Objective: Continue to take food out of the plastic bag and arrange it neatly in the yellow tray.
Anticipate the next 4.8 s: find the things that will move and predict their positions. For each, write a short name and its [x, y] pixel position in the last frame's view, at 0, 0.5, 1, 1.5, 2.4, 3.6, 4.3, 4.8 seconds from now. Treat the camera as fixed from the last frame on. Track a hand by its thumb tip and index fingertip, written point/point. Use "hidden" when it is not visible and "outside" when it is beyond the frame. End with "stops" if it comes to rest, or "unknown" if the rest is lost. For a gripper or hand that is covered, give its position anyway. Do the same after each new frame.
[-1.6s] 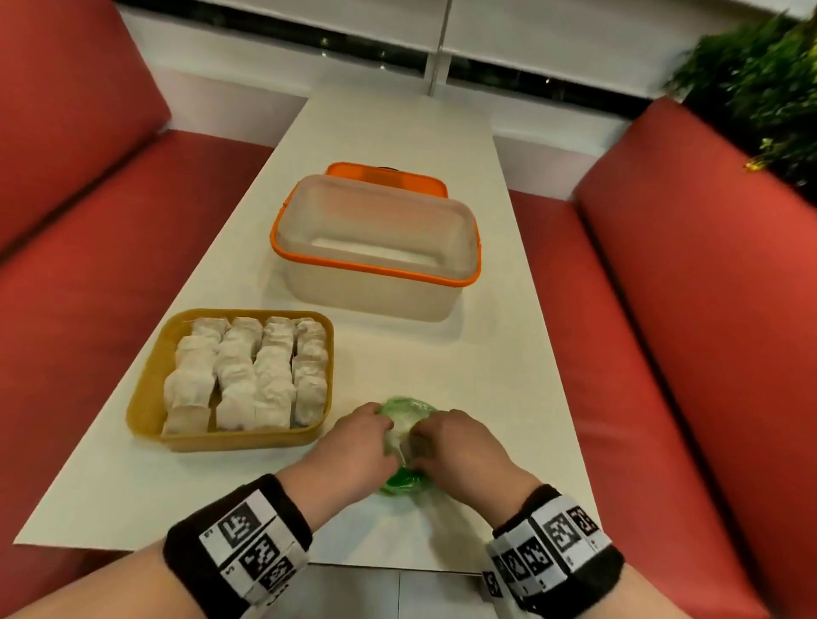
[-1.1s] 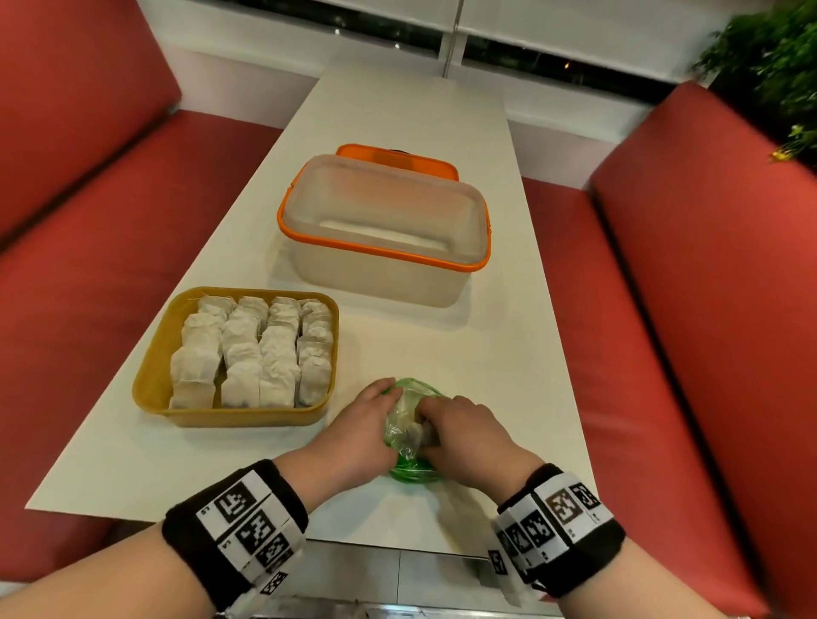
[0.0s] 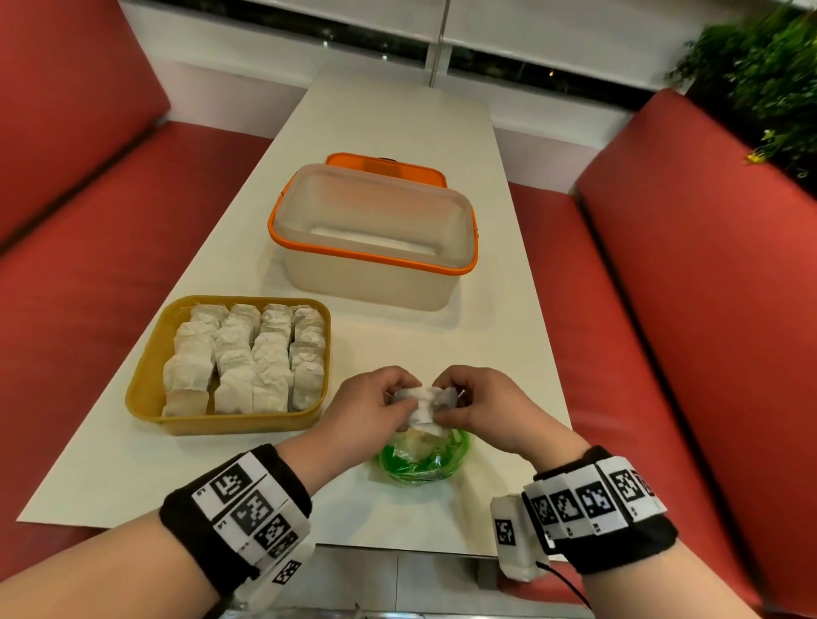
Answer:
white wrapped food piece: [424, 406] [434, 400] [427, 380] [419, 380] [402, 397] [406, 398] [366, 357] [244, 344]
left hand: [413, 399]/[423, 387] [420, 400]/[423, 380] [422, 379]/[432, 367] [425, 390]/[430, 373] [397, 384]/[408, 383] [404, 373]/[419, 375] [385, 363]/[390, 339] [267, 353]/[267, 325]
right hand: [436, 417]/[433, 403] [467, 391]/[472, 380] [448, 382]/[455, 370] [431, 405]/[438, 384] [442, 418]/[439, 424] [412, 385]/[414, 379] [381, 345]/[388, 345] [266, 339]/[265, 330]

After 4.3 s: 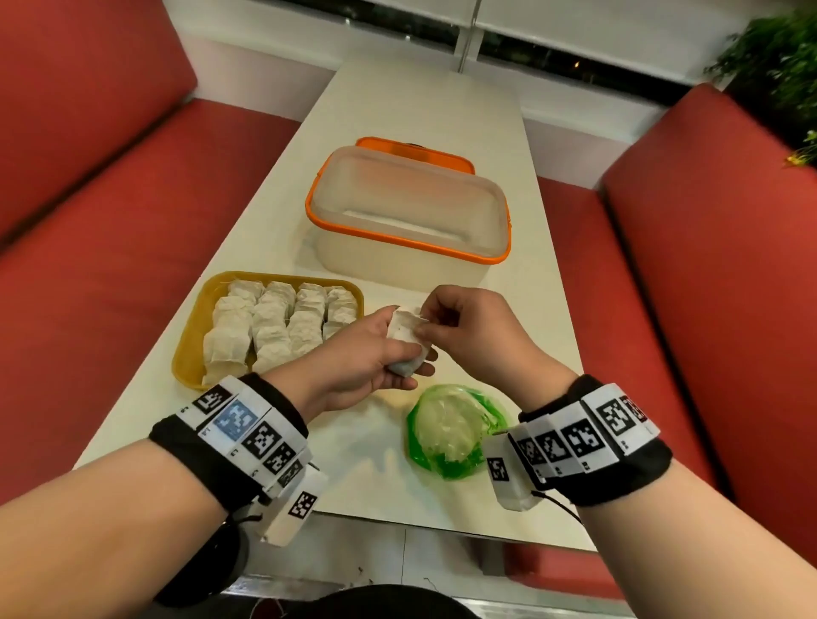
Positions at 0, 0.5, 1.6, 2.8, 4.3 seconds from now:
white wrapped food piece: [406, 340] [288, 319] [171, 318] [181, 318] [179, 308]
left hand: [424, 346]/[429, 323] [310, 330]/[310, 303] [183, 317]/[186, 302] [190, 320]/[200, 305] [194, 323]/[204, 301]
right hand: [421, 329]/[429, 329] [310, 316]/[310, 308] [224, 356]/[220, 360] [198, 359]/[215, 359] [220, 321]/[227, 320]

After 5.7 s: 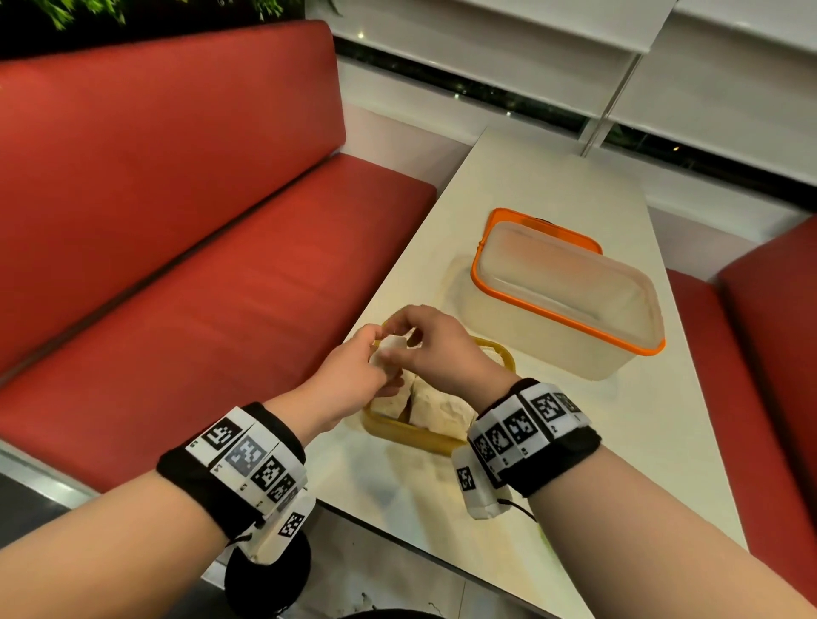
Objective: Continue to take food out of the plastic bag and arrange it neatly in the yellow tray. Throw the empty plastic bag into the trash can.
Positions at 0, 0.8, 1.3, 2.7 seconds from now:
green and clear plastic bag: [620, 488] [620, 488] [620, 488] [665, 474]
left hand: [393, 364]/[399, 336] [359, 362]/[384, 351] [378, 358]/[400, 349] [639, 448]/[650, 448]
right hand: [380, 348]/[386, 330] [385, 389]/[385, 393] [386, 401]/[388, 383] [716, 468]/[726, 459]

